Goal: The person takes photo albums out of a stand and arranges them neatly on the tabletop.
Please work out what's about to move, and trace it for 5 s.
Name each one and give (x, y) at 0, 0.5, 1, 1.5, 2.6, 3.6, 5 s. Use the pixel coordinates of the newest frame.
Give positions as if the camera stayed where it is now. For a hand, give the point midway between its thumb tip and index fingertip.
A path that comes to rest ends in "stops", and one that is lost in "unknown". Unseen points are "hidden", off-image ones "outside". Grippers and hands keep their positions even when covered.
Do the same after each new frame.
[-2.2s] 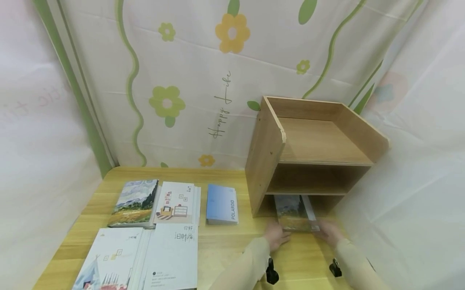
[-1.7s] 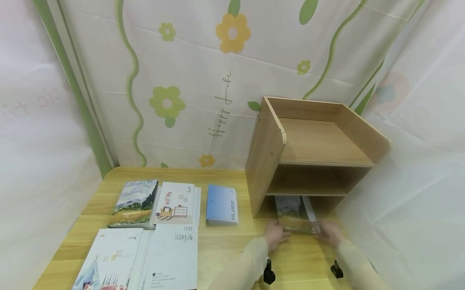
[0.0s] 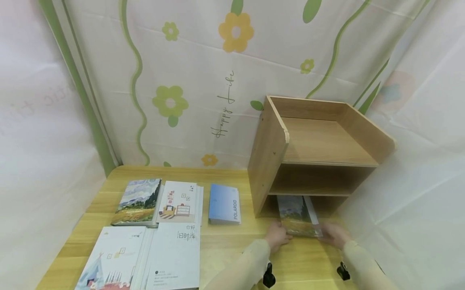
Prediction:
left hand: (285, 230) (286, 231) (289, 233) (289, 232) (289, 232) (289, 235) (289, 239)

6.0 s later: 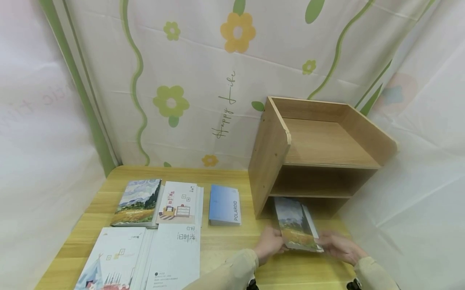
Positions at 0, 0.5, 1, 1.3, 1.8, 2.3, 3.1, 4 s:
landscape painting photo album: (297, 224) (295, 225) (293, 228) (292, 230) (291, 233) (289, 235) (286, 240) (276, 243)
left hand: (289, 245) (287, 248) (284, 254) (284, 256) (283, 259) (278, 266) (275, 271) (261, 274)
right hand: (315, 244) (314, 245) (312, 248) (311, 252) (311, 257) (310, 261) (305, 262) (295, 265)

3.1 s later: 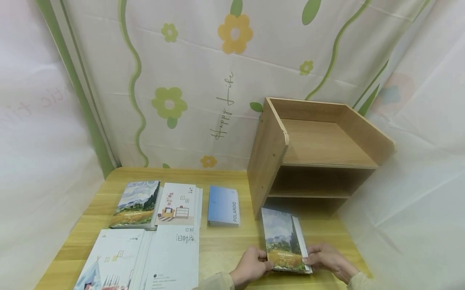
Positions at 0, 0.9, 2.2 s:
landscape painting photo album: (285, 240) (275, 244) (246, 253)
left hand: (274, 271) (260, 275) (229, 286)
right hand: (304, 263) (294, 266) (267, 272)

